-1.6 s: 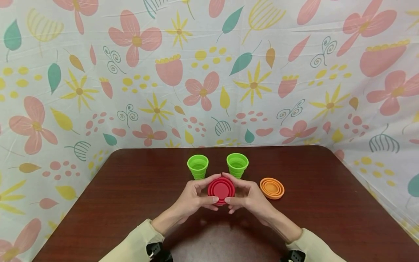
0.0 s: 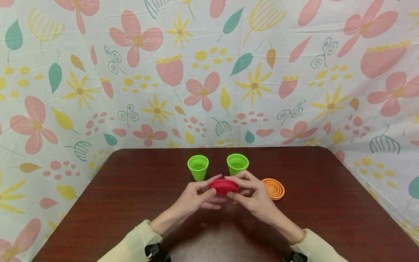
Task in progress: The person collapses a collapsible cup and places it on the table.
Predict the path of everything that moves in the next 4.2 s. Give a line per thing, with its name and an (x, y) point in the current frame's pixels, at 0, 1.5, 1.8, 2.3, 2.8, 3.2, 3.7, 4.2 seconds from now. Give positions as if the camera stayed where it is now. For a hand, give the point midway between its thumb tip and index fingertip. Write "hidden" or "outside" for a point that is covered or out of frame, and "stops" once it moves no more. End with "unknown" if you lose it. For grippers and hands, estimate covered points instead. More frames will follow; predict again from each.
red collapsible cup: (224, 187) (223, 193) (224, 193) (226, 193) (228, 197) stops
left hand: (227, 183) (227, 190) (227, 192) (223, 190) (223, 192) (224, 194) unknown
right hand: (233, 188) (231, 191) (231, 194) (233, 193) (235, 197) (235, 197) (236, 199) (237, 200)

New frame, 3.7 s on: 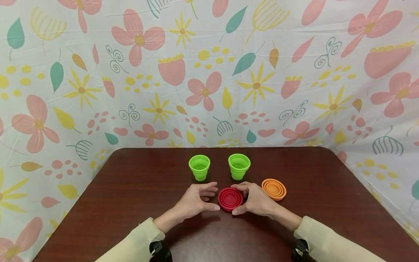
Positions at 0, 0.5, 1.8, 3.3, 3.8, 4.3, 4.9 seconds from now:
right hand: (238, 199) (239, 201) (235, 191) (213, 164) (211, 166) (211, 169) (210, 169)

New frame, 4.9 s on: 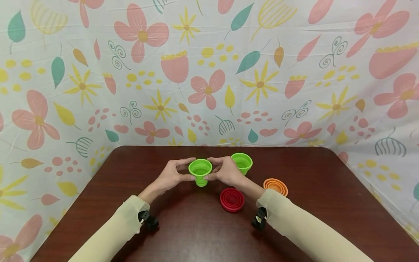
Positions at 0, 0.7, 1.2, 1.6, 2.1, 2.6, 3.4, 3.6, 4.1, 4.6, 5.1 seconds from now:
green collapsible cup: (200, 171) (209, 178) (216, 184) (222, 189) (223, 193) (226, 196) stops
left hand: (203, 168) (211, 174) (218, 179) (222, 183) (224, 185) (226, 187) (228, 187) stops
right hand: (212, 168) (221, 174) (229, 180) (234, 183) (236, 186) (239, 185) (240, 188) (240, 189) (242, 195) (239, 184) (239, 184)

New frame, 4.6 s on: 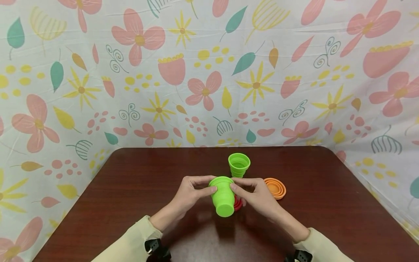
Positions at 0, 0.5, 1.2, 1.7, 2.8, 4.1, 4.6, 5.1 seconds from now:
green collapsible cup: (223, 196) (224, 195) (225, 200) (226, 197) (224, 193) (222, 190) stops

